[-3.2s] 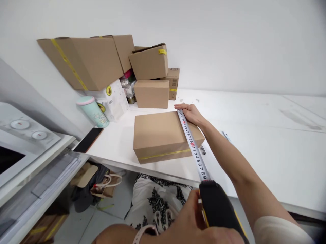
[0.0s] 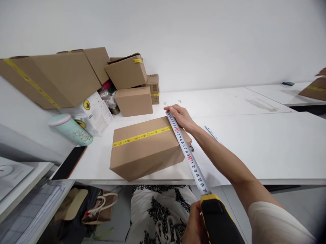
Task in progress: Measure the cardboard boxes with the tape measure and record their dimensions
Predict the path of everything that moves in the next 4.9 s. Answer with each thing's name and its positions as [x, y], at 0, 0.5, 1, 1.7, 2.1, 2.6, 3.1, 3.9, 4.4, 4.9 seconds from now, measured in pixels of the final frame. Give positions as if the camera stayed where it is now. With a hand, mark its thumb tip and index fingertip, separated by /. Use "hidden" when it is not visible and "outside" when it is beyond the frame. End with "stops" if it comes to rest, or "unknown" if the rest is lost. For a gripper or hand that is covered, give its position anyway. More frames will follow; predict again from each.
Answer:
cardboard box with yellow tape: [148, 148] [148, 148] [149, 147] [147, 146] [145, 146] [138, 136] [136, 138] [131, 145] [146, 134] [156, 136]
yellow and black tape measure: [219, 221] [225, 219] [234, 216] [205, 164] [204, 164] [172, 155] [138, 176] [147, 189] [140, 171] [107, 138]
right hand: [170, 107]/[163, 110] [166, 115]/[163, 117] [165, 116]/[164, 117] [164, 115]/[164, 117] [164, 115]/[164, 117] [163, 112]/[161, 113] [165, 120]/[162, 120] [160, 121]/[158, 121] [175, 122]/[174, 122] [165, 98]/[163, 98]

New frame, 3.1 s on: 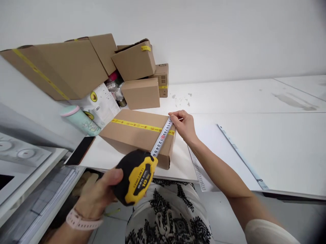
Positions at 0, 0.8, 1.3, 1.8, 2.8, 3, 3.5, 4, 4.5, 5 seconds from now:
cardboard box with yellow tape: [138, 134] [133, 141] [149, 131] [160, 132] [160, 132] [160, 132] [160, 132] [155, 132] [144, 150] [148, 146]
yellow and black tape measure: [135, 177] [144, 193] [139, 172] [110, 132] [118, 127] [118, 127] [95, 128] [109, 113] [87, 181] [91, 176]
left hand: [115, 169]/[139, 160] [122, 185]/[145, 164] [118, 166]/[146, 156] [89, 119]/[116, 119] [107, 116]/[122, 119] [108, 117]/[123, 119] [69, 130]/[95, 117] [90, 109]/[108, 106] [66, 192]/[75, 169] [85, 179]/[88, 159]
right hand: [170, 116]/[167, 116] [165, 117]/[162, 117] [181, 119]/[180, 118] [172, 92]/[169, 91] [154, 104]/[158, 105] [152, 105]/[156, 105] [173, 92]/[174, 89] [183, 145]/[188, 134] [184, 166]/[184, 148] [180, 170]/[186, 149]

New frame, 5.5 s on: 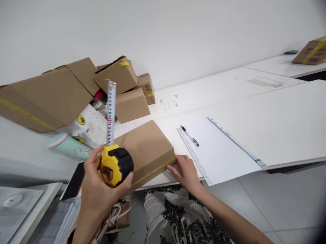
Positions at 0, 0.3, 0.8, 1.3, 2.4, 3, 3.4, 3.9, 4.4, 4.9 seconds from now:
cardboard box with yellow tape: [143, 155] [137, 131] stops
yellow and black tape measure: [116, 165] [129, 150] [129, 126] [126, 129] stops
black and clear pen: [190, 136] [190, 136] [190, 135] [203, 118] [198, 123] stops
left hand: [129, 170]/[100, 146] [138, 150]/[127, 136] [142, 127]/[130, 116] [192, 148]/[191, 140] stops
right hand: [169, 165]/[170, 156] [179, 157]/[177, 152] [187, 133]/[184, 128] [197, 114]/[197, 120] [189, 132]/[192, 132] stops

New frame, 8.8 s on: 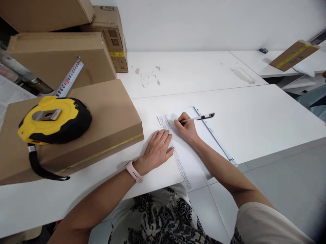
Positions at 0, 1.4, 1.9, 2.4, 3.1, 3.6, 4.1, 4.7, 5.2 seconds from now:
yellow and black tape measure: [55, 120] [54, 156] [60, 202] outside [23, 124] outside outside outside outside
black and clear pen: [197, 119] [161, 144] stops
left hand: [173, 147]/[172, 136] outside/[13, 167] unknown
right hand: [174, 121]/[179, 123] [178, 116]/[174, 111] [128, 68]/[123, 52] [118, 91]/[112, 95] [117, 97]/[111, 99] [114, 103]/[107, 104] [114, 102]/[106, 103] [117, 105]/[110, 85] [90, 79]/[96, 71]

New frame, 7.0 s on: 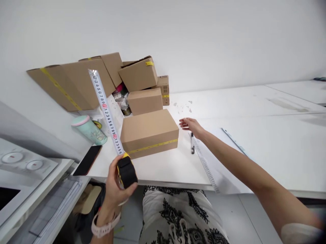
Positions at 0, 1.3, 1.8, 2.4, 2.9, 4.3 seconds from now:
cardboard box with yellow tape: [150, 134] [144, 129] [148, 126] [147, 123] [154, 125] [168, 129]
yellow and black tape measure: hidden [109, 136] [118, 132] [115, 126] [123, 130] [121, 132]
right hand: [183, 119]/[180, 121] [161, 151]/[166, 135] [167, 150]/[173, 135] [149, 150]/[145, 138] [177, 142]/[175, 139] [204, 124]/[206, 110]

